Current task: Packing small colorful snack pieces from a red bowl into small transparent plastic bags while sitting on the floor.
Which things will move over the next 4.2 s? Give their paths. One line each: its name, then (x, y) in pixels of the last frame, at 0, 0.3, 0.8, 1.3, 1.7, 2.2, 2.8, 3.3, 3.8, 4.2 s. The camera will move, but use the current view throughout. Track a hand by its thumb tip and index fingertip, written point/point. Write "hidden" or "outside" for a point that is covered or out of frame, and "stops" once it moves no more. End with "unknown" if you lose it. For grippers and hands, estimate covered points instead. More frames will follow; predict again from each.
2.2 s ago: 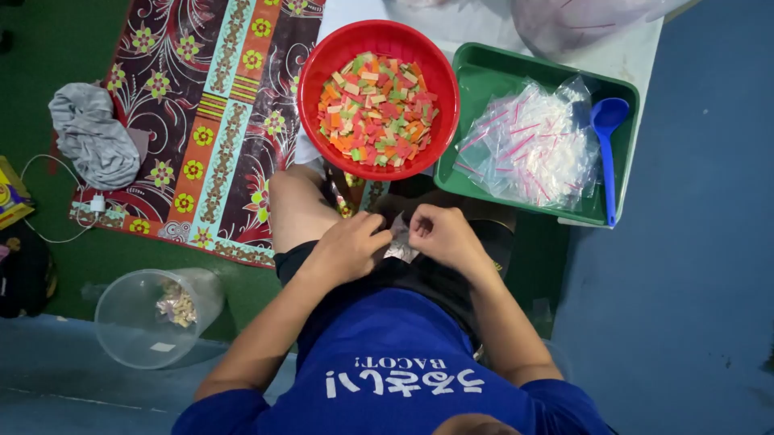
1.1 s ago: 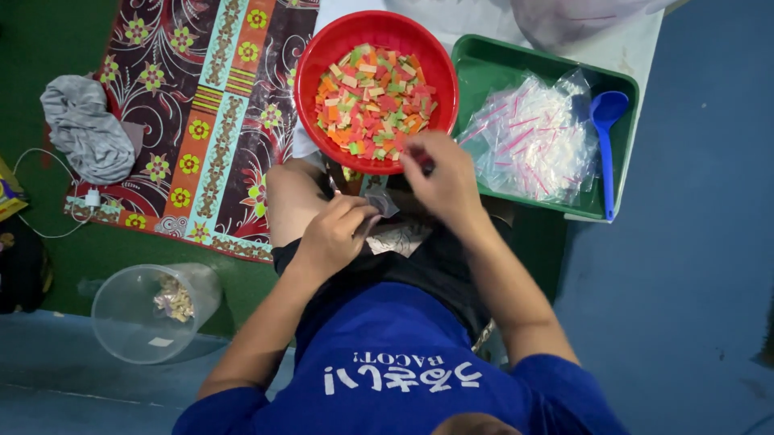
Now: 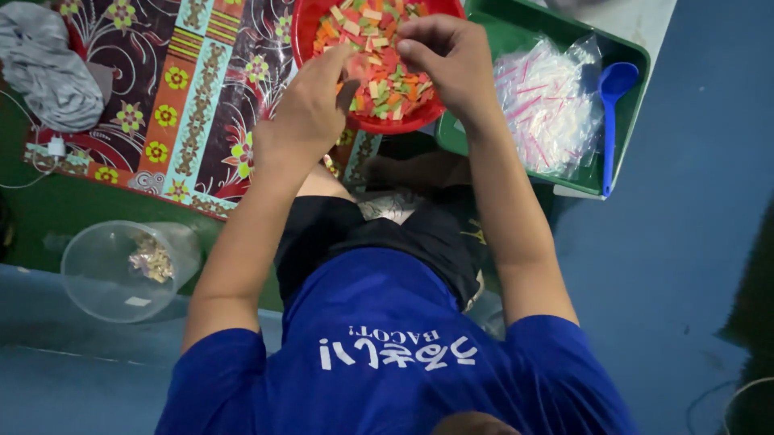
small clear zip bag: (359, 66) (365, 75) (361, 72) (355, 75) (360, 76) (377, 100) (384, 123) (382, 128) outside hidden
left hand: (358, 82)/(348, 47) (366, 88)/(358, 51) (358, 86)/(348, 49) (353, 89)/(340, 57) (352, 90)/(343, 54) (358, 110)/(369, 101) (379, 131)/(378, 128) (368, 135)/(372, 134) (366, 164)/(370, 141) (366, 177)/(369, 160)
right hand: (404, 48)/(401, 34) (382, 62)/(374, 44) (395, 77)/(388, 60) (392, 75)/(392, 70) (379, 72)/(373, 54) (382, 116)/(387, 99) (385, 133)/(390, 127) (385, 138)/(392, 139) (759, 192)/outside outside

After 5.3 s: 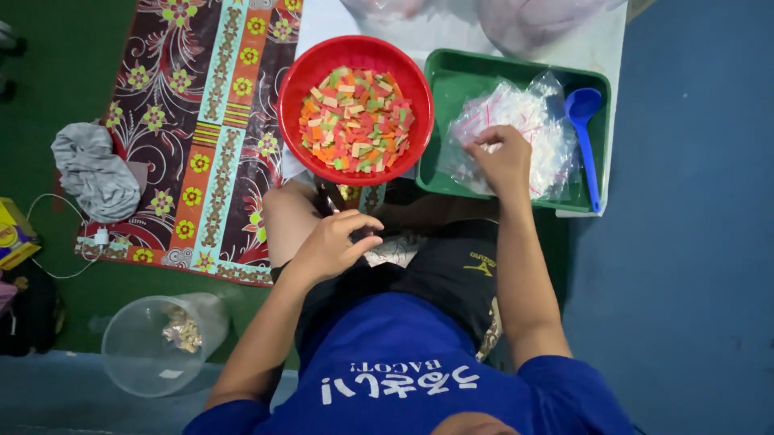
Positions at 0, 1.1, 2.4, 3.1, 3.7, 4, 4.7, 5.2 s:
small clear zip bag: (474, 143) (385, 222) (365, 232) (302, 168) (331, 148) (334, 150) (358, 170) (360, 186)
left hand: (378, 242)/(381, 229) (376, 232)/(373, 230) (356, 246)/(361, 237) (293, 185)/(292, 171) (323, 158)/(325, 152) (338, 157)/(323, 141) (347, 174)/(351, 170) (361, 194)/(357, 189)
right hand: (465, 149)/(478, 144) (386, 221)/(401, 216) (385, 198)/(380, 190) (365, 150)/(363, 146) (367, 143)/(363, 136) (343, 142)/(338, 130) (368, 175)/(368, 170) (366, 195)/(368, 189)

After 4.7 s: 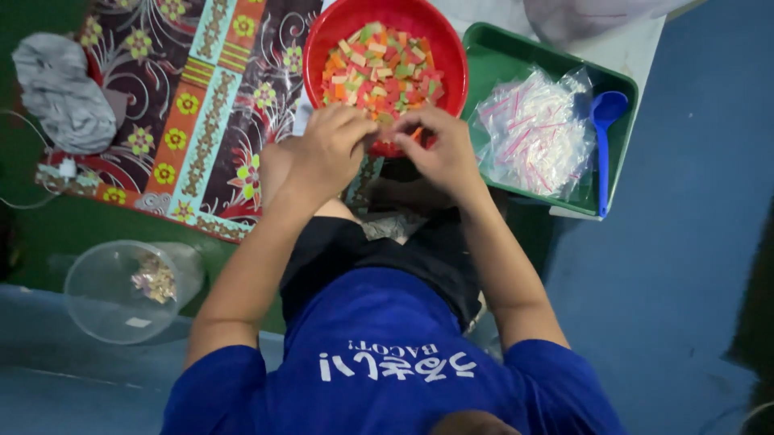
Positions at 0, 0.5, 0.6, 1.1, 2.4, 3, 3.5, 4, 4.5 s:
small clear zip bag: (383, 130) (385, 147) (387, 151) hidden hidden hidden hidden hidden hidden
small clear zip bag: hidden hidden hidden hidden (513, 122) (415, 165) (407, 173) (412, 165) (396, 166)
left hand: (370, 134)/(375, 130) (385, 156)/(382, 151) (384, 157)/(381, 157) (391, 179)/(393, 154) (387, 215)/(390, 201) (415, 199)/(411, 158) (394, 192)/(393, 185) (395, 184)/(398, 178) (393, 190)/(393, 186)
right hand: (394, 138)/(394, 132) (390, 158)/(394, 153) (392, 158)/(396, 156) (632, 96)/(605, 107) (517, 130)/(517, 118) (432, 164)/(436, 159) (422, 172)/(427, 166) (394, 180)/(402, 176) (399, 185)/(401, 178)

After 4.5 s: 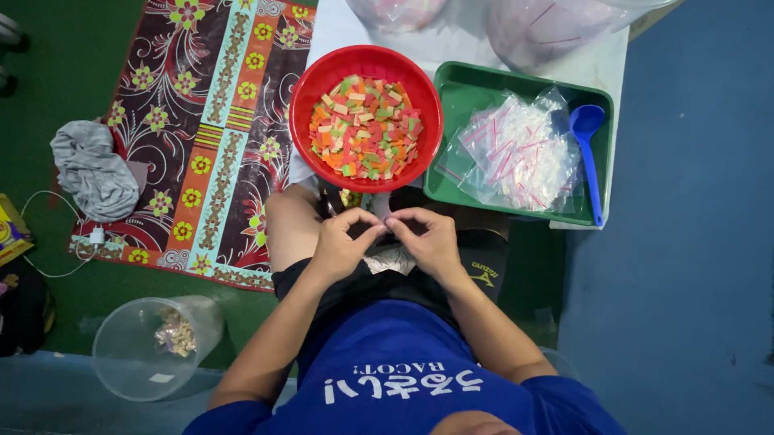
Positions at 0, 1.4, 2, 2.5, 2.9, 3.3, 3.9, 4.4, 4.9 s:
small clear zip bag: (382, 208) (359, 209) (327, 185) (334, 159) (349, 160) (354, 167) (364, 185) (376, 187) hidden
left hand: (382, 231)/(382, 227) (340, 222)/(338, 215) (311, 199)/(306, 191) (329, 170)/(329, 165) (345, 165)/(337, 153) (349, 173)/(345, 165) (363, 196)/(357, 186) (371, 196)/(369, 185) (368, 221)/(368, 205)
right hand: (388, 225)/(388, 218) (390, 171)/(388, 154) (377, 160)/(372, 155) (387, 147)/(381, 141) (364, 153)/(358, 137) (365, 182)/(368, 159) (370, 193)/(373, 186) (380, 189)/(384, 188) (612, 36)/(654, 14)

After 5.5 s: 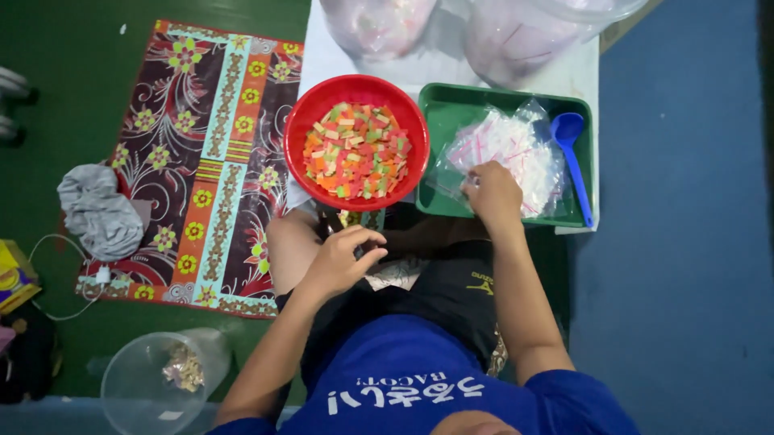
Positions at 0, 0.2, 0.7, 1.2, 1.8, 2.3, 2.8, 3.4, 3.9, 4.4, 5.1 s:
small clear zip bag: hidden (474, 174) (462, 181) (391, 227) (396, 225) (390, 233) (393, 246) (357, 226) (332, 207) (337, 182) (353, 195)
left hand: (385, 253)/(384, 244) (392, 255)/(393, 247) (391, 250)/(388, 225) (388, 237)/(387, 232) (386, 241)/(387, 236) (385, 244)/(385, 246) (390, 266)/(384, 254) (342, 235)/(341, 229) (321, 218)/(316, 212) (334, 195)/(324, 179) (351, 199)/(350, 189)
right hand: (465, 190)/(471, 177) (470, 184)/(472, 181) (480, 167)/(479, 168) (452, 212)/(412, 198) (395, 242)/(405, 232) (392, 242)/(394, 237) (395, 253)/(401, 251) (384, 184)/(379, 166) (372, 175)/(370, 169) (371, 162)/(366, 157) (365, 202)/(362, 191)

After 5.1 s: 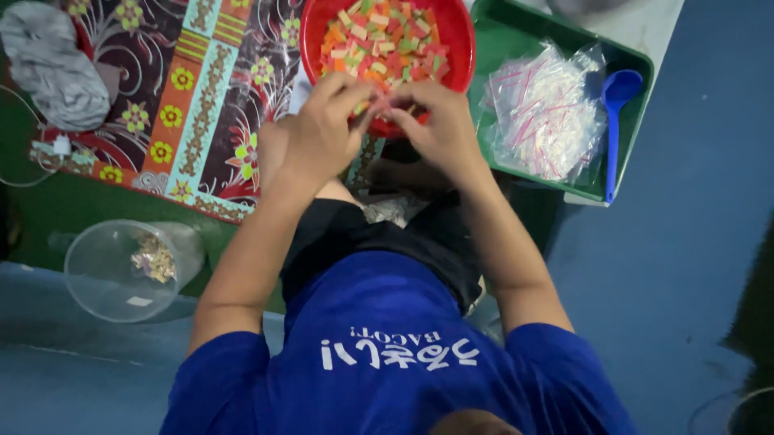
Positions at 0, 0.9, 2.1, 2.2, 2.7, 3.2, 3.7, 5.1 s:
small clear zip bag: (380, 104) (397, 132) hidden hidden hidden hidden hidden hidden
small clear zip bag: hidden hidden hidden hidden hidden (519, 107) (412, 172) (394, 165)
left hand: (377, 108)/(379, 95) (386, 145)/(382, 143) (388, 180)/(389, 169) (391, 181)/(392, 169) (391, 188)/(391, 176) (396, 190)/(397, 176) (402, 191)/(393, 130) (388, 187)/(382, 175)
right hand: (392, 114)/(391, 101) (402, 142)/(402, 143) (490, 123)/(512, 103) (487, 131)/(508, 115) (494, 124)/(503, 117) (512, 107)/(514, 105) (434, 171)/(424, 169) (433, 174)/(464, 133)

